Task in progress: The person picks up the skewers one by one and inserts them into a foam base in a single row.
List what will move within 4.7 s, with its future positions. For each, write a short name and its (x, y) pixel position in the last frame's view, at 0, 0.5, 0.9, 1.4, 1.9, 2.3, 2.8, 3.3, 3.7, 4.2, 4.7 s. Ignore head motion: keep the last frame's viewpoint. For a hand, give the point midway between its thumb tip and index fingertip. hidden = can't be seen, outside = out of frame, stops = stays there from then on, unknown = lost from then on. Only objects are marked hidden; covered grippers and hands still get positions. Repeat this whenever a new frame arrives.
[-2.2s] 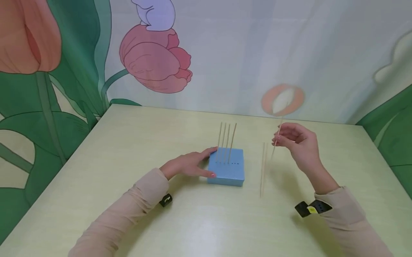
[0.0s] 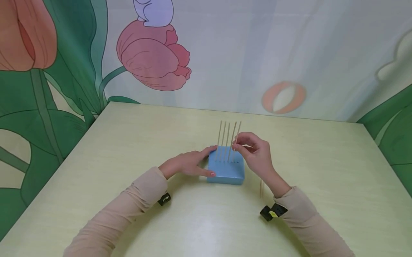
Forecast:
thin bamboo skewer: (263, 183) (263, 183) (263, 183) (263, 183) (263, 183) (263, 183) (267, 169) (268, 170) (270, 169) (274, 151) (275, 136)
right hand: (232, 142) (241, 141) (253, 142) (258, 147) (260, 148) (261, 149) (263, 147) (268, 140) (268, 138) (268, 140) (266, 135)

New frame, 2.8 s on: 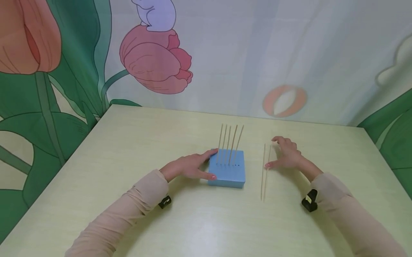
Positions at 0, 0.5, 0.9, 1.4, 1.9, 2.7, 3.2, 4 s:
thin bamboo skewer: (267, 173) (268, 173) (270, 173) (274, 155) (276, 140) (258, 144) (251, 138) (241, 147)
right hand: (264, 150) (269, 143) (269, 141) (268, 143) (266, 139) (252, 136) (244, 136) (236, 145)

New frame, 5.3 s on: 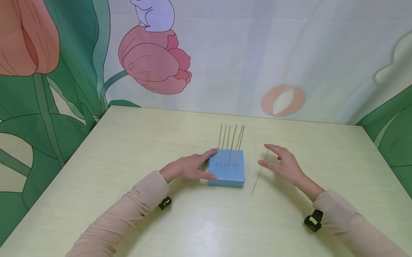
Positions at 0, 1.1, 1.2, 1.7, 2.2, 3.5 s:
thin bamboo skewer: (260, 171) (260, 171) (261, 170) (262, 166) (267, 151) (256, 136)
right hand: (257, 151) (261, 151) (260, 151) (260, 146) (263, 136) (248, 135)

